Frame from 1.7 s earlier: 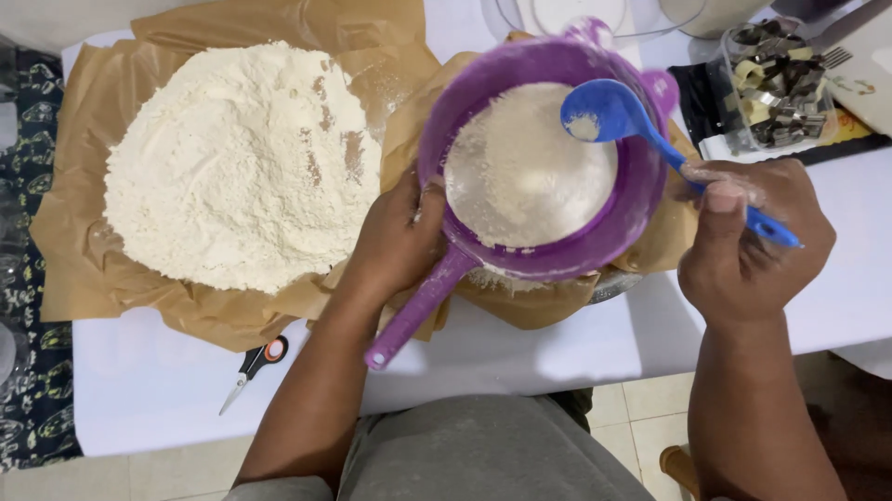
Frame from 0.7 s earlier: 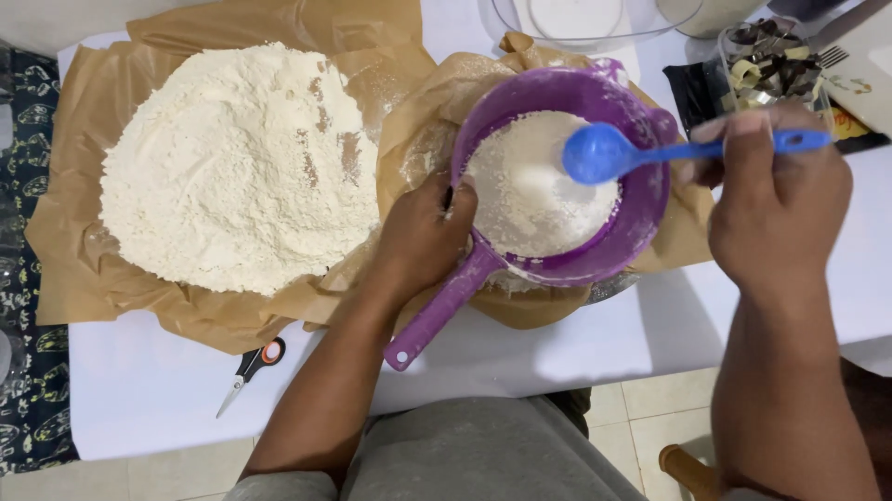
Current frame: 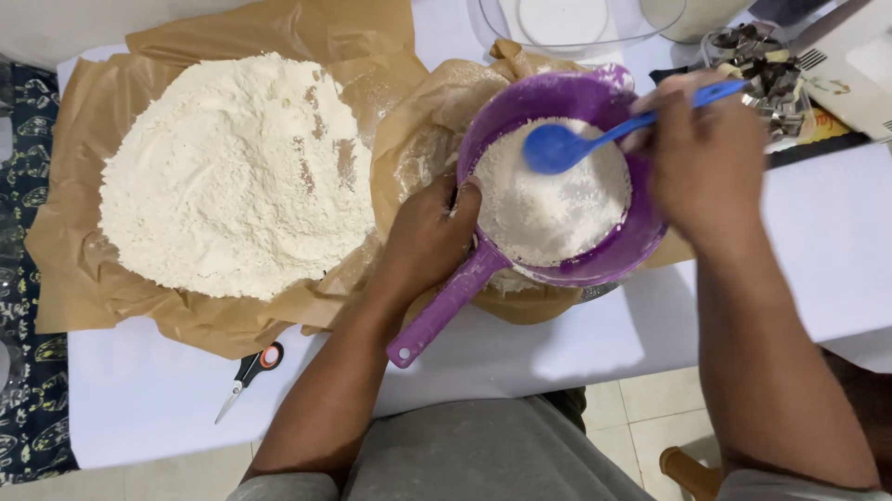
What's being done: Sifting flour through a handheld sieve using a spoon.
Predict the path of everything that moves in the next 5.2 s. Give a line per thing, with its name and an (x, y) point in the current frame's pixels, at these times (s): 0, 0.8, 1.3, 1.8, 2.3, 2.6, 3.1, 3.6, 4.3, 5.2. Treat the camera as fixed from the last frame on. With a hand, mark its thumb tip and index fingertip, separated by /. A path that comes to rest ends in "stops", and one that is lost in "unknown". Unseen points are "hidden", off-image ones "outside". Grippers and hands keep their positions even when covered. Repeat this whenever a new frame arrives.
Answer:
purple handheld sieve: (556, 186) (556, 203) (554, 175) (559, 196) (538, 187) (543, 208) (535, 214) (533, 203) (557, 183) (564, 188)
blue plastic spoon: (616, 132) (556, 175) (665, 134) (638, 145) (598, 207) (552, 205) (654, 222) (537, 255) (536, 212) (563, 213)
left hand: (472, 180)/(479, 193) (480, 186)/(486, 198) (462, 171)/(466, 205) (471, 186)/(480, 182) (459, 179)/(458, 185) (465, 195)/(467, 178) (450, 204)/(452, 184) (450, 194)/(450, 175) (479, 169)/(483, 201) (482, 159)/(494, 179)
right hand: (676, 80)/(636, 114) (574, 131)/(625, 216) (737, 91)/(741, 112) (692, 120)/(684, 138) (635, 202)/(630, 209) (580, 203)/(572, 223) (712, 225)/(698, 244) (557, 247)/(570, 259) (543, 215)/(547, 223) (587, 229)/(570, 225)

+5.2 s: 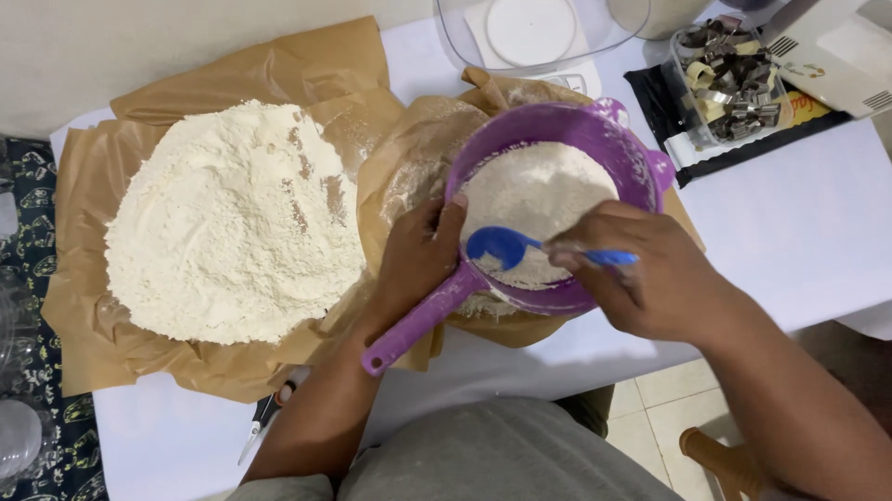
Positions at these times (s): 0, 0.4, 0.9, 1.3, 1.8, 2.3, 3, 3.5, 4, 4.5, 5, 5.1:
purple handheld sieve: (544, 212) (541, 215) (521, 189) (536, 208) (532, 188) (526, 198) (510, 179) (529, 205) (532, 202) (543, 213) (539, 213) (558, 225)
blue plastic spoon: (541, 246) (554, 152) (599, 229) (543, 163) (558, 247) (575, 139) (548, 238) (514, 184) (584, 154) (506, 225) (596, 185) (554, 184)
left hand: (461, 196)/(476, 207) (457, 205)/(474, 219) (432, 181)/(428, 226) (455, 200)/(471, 218) (445, 177)/(465, 194) (444, 200)/(450, 241) (418, 178)/(436, 166) (452, 200)/(455, 226) (446, 201)/(432, 246) (458, 189)/(467, 208) (449, 189)/(461, 213) (471, 192)/(470, 234)
right hand: (565, 261)/(549, 256) (575, 142)/(570, 168) (616, 222)/(617, 246) (563, 163)/(556, 177) (577, 252)/(567, 261) (592, 148)/(595, 138) (557, 276)/(550, 260) (531, 194)/(538, 188) (591, 137)/(601, 159) (512, 241)/(506, 234) (604, 203)/(601, 198) (568, 188)/(560, 180)

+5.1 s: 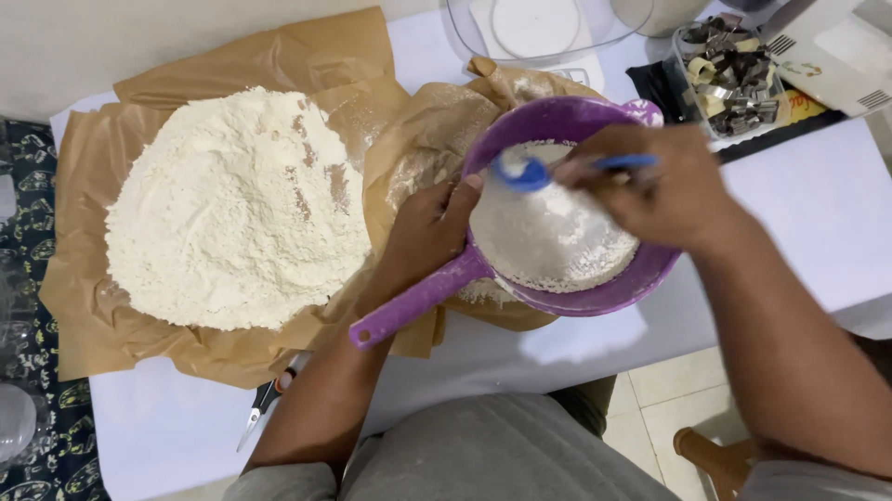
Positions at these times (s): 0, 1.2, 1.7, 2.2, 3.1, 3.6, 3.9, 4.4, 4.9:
purple handheld sieve: (560, 213) (521, 169) (525, 172) (538, 183) (530, 195) (526, 198) (507, 168) (496, 162) (526, 167)
blue plastic spoon: (557, 171) (612, 157) (732, 165) (761, 169) (783, 169) (784, 174) (789, 172) (789, 179) (803, 185)
left hand: (475, 179)/(472, 222) (430, 162)/(448, 159) (430, 168)/(449, 179) (452, 176)/(459, 202) (445, 189)/(451, 210) (452, 183)/(437, 215) (415, 161)/(427, 145) (389, 160)/(420, 180) (427, 187)/(444, 185)
right hand: (571, 175)/(563, 167) (634, 195)/(615, 187) (802, 209)/(780, 196) (843, 219)/(805, 196) (869, 227)/(834, 192) (863, 230)/(834, 196) (866, 228)/(838, 197) (861, 234)/(841, 203) (872, 243)/(864, 214)

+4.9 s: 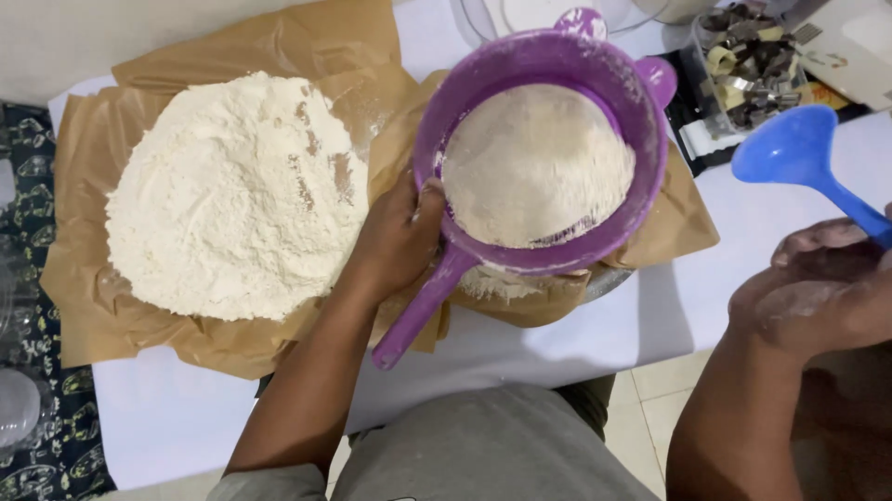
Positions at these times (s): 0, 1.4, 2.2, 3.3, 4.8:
purple handheld sieve: (538, 161) (534, 210) (527, 183) (537, 171) (540, 195)
blue plastic spoon: (828, 185) (531, 264) (656, 171) (843, 127) (575, 218)
left hand: (436, 180)/(452, 178) (445, 175)/(463, 174) (416, 150)/(442, 160) (419, 175)/(450, 177) (454, 195)/(458, 218)
right hand: outside/(891, 217) (565, 311)/(535, 276) (691, 222)/(686, 179) (812, 296)/(833, 288) (601, 170)/(586, 227)

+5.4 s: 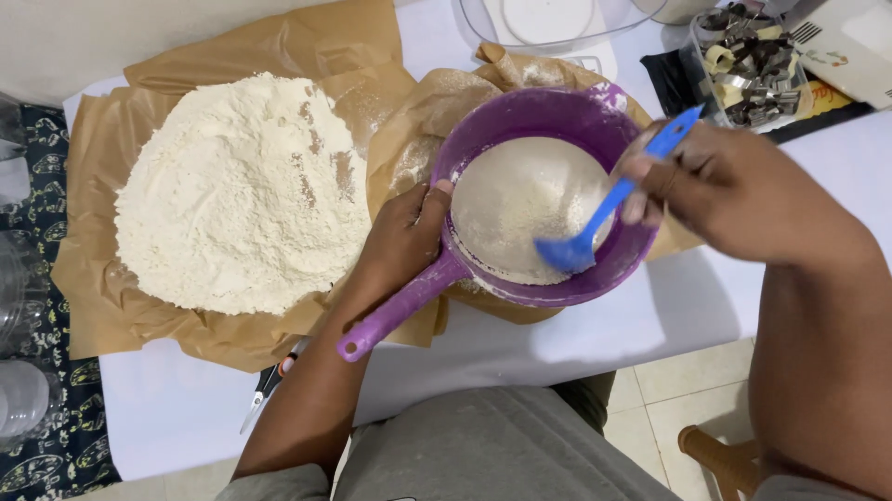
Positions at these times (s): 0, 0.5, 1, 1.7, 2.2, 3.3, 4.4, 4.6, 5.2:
purple handheld sieve: (538, 203) (539, 194) (540, 188) (528, 187) (530, 186) (557, 157) (552, 172) (536, 180) (474, 129)
blue plastic spoon: (608, 205) (676, 126) (633, 180) (666, 164) (621, 203) (571, 191) (501, 198) (491, 202) (210, 163)
left hand: (443, 182)/(451, 217) (439, 179)/(460, 195) (443, 182)/(460, 195) (434, 189)/(452, 201) (440, 200)/(461, 195) (474, 249)/(482, 172) (472, 234)/(476, 199) (453, 238)/(449, 214) (207, 243)/(204, 219)
right hand: (626, 160)/(625, 214) (736, 79)/(722, 87) (663, 168)/(646, 189) (712, 151)/(694, 162) (678, 219)/(668, 219) (508, 310)/(511, 314) (502, 318)/(500, 311) (493, 323)/(492, 322) (462, 311)/(455, 303)

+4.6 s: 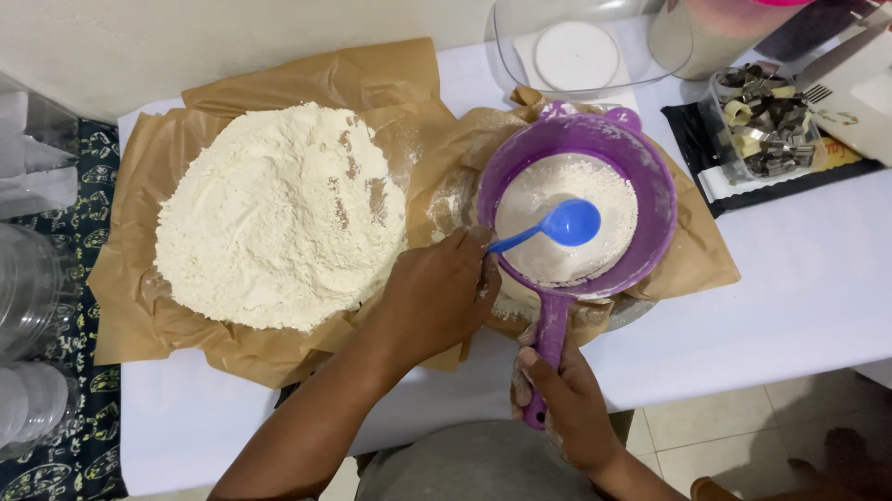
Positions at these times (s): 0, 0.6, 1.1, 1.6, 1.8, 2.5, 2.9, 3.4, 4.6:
purple handheld sieve: (573, 214) (521, 164) (497, 162) (546, 162) (550, 163) (568, 163) (579, 164) (586, 182) (568, 206)
blue plastic spoon: (532, 232) (277, 181) (241, 134) (305, 144) (317, 169) (319, 228) (314, 238) (294, 227) (558, 206)
left hand: (492, 265)/(488, 242) (260, 256)/(258, 234) (236, 176)/(227, 151) (278, 190)/(290, 170) (284, 206)/(300, 190) (303, 220)/(317, 225) (293, 212)/(324, 232) (254, 216)/(256, 256) (528, 256)/(559, 228)
right hand: (526, 351)/(523, 350) (500, 336)/(492, 328) (486, 316)/(488, 314) (516, 321)/(512, 314) (522, 320)/(517, 311) (537, 316)/(531, 305) (543, 316)/(541, 304) (551, 323)/(548, 315) (535, 337)/(531, 333)

